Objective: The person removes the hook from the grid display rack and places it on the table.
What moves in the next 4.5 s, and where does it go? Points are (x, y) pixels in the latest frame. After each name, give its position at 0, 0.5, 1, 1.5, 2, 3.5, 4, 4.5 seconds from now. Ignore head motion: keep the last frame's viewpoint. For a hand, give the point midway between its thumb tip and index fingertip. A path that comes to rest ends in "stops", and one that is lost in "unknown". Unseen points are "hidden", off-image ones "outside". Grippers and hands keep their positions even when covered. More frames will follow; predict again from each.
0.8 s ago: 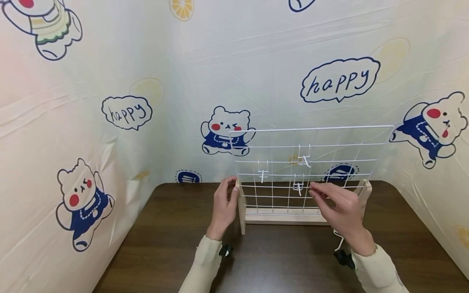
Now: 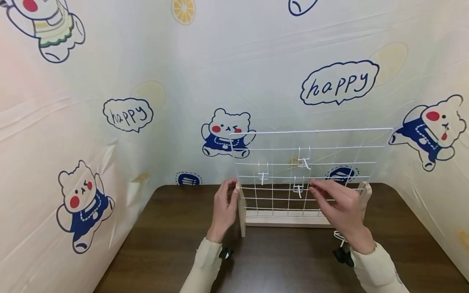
right hand: (304, 187) (305, 182) (306, 176) (304, 174) (301, 171) (298, 169) (298, 166) (299, 164)

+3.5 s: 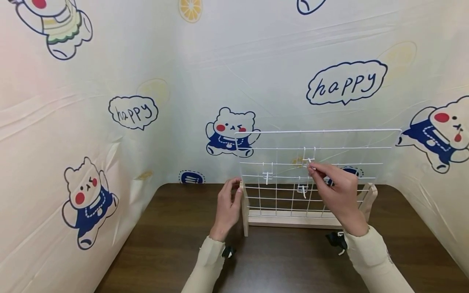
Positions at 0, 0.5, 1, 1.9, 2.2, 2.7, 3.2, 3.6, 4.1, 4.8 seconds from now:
white metal display hook: (309, 160) (310, 157) (312, 156) (313, 163) (315, 165) (317, 169) (319, 173) (321, 176) (321, 180) (320, 186)
right hand: (303, 169) (304, 166) (305, 165) (308, 173) (309, 175) (312, 179) (315, 182) (317, 186) (317, 189) (316, 196)

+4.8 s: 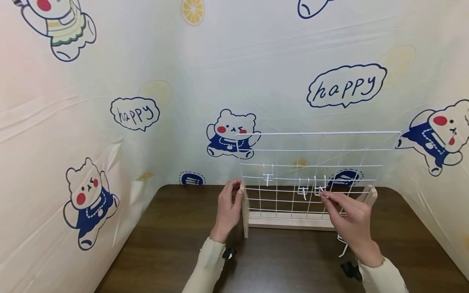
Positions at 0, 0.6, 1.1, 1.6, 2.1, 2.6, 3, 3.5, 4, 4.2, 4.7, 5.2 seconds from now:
white metal display hook: (320, 188) (322, 192) (322, 194) (323, 197) (325, 201) (325, 203) (325, 206) (325, 209) (325, 213) (326, 213) (327, 216) (326, 220)
right hand: (316, 197) (318, 200) (318, 203) (319, 207) (322, 210) (322, 212) (322, 214) (321, 217) (323, 221) (324, 223) (324, 224) (323, 229)

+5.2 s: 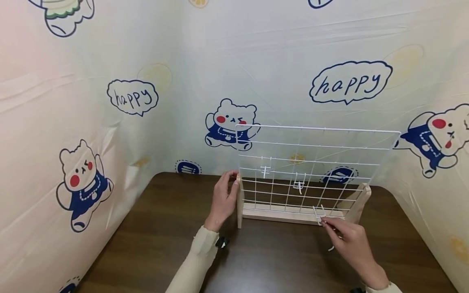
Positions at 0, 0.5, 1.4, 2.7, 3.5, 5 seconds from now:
white metal display hook: (320, 216) (319, 222) (318, 228) (318, 233) (317, 236) (317, 239)
right hand: (317, 224) (316, 228) (312, 230) (312, 237) (313, 240) (312, 242)

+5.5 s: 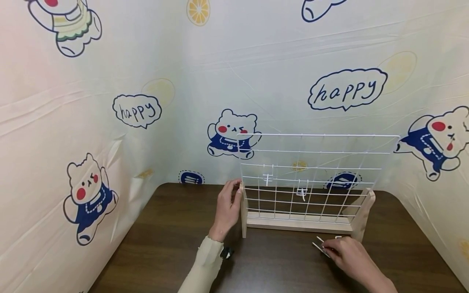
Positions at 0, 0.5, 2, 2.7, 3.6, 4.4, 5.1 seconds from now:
right hand: (317, 251) (315, 254) (314, 263) (315, 262) (313, 262) (310, 256) (304, 247)

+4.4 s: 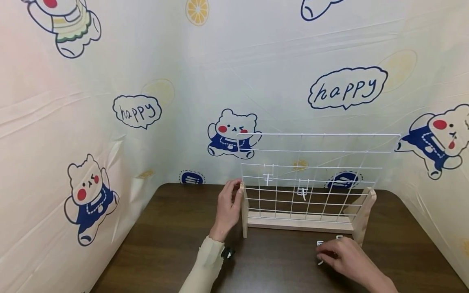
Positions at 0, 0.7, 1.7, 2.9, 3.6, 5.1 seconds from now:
right hand: (311, 256) (304, 247) (289, 229) (277, 212) (273, 203) (263, 188)

